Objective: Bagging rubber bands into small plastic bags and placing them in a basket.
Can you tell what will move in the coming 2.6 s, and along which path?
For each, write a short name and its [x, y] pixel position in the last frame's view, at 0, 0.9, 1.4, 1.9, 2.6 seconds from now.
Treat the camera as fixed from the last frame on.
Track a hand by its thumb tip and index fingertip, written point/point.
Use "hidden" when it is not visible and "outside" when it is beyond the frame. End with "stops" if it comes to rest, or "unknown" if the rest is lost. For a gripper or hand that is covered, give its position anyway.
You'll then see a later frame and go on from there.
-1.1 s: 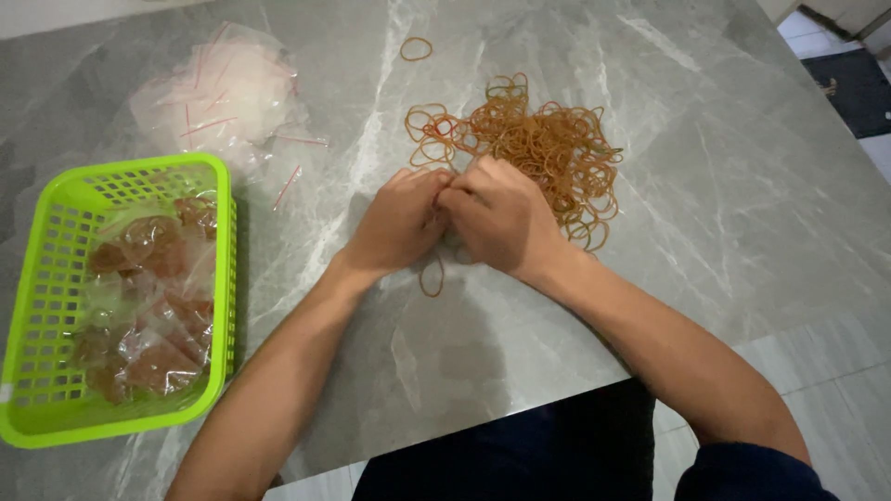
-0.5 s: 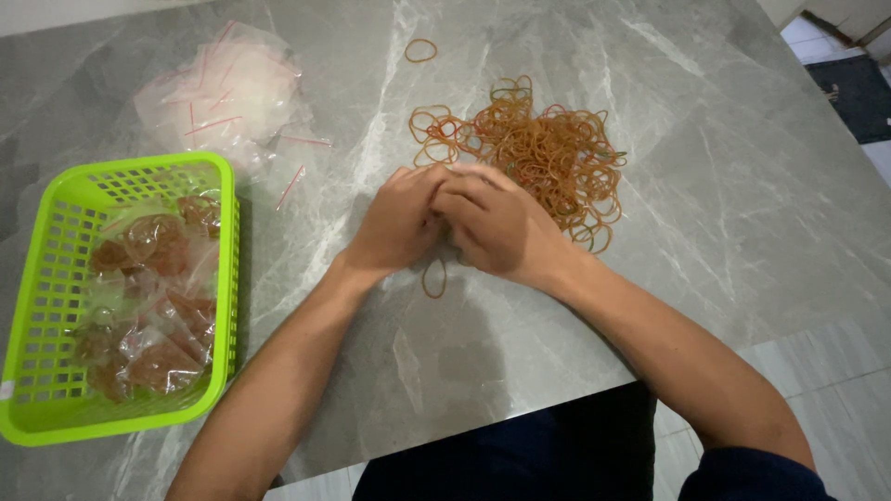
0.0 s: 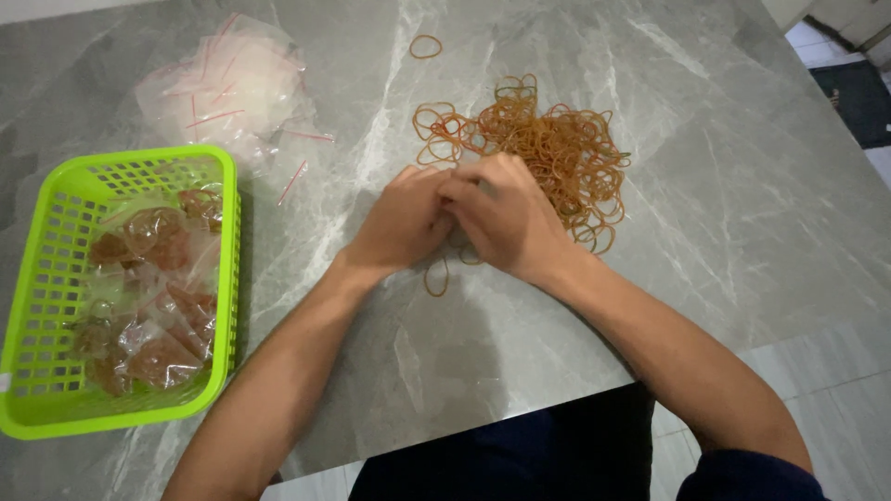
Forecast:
left hand: [456, 213]/[454, 201] [445, 216]/[455, 192] [449, 187]/[443, 178] [460, 190]/[450, 184] [460, 188]/[443, 192]
right hand: [454, 204]/[443, 193] [446, 225]/[446, 219] [481, 198]/[452, 182] [567, 160]/[558, 140] [570, 120]/[575, 116]

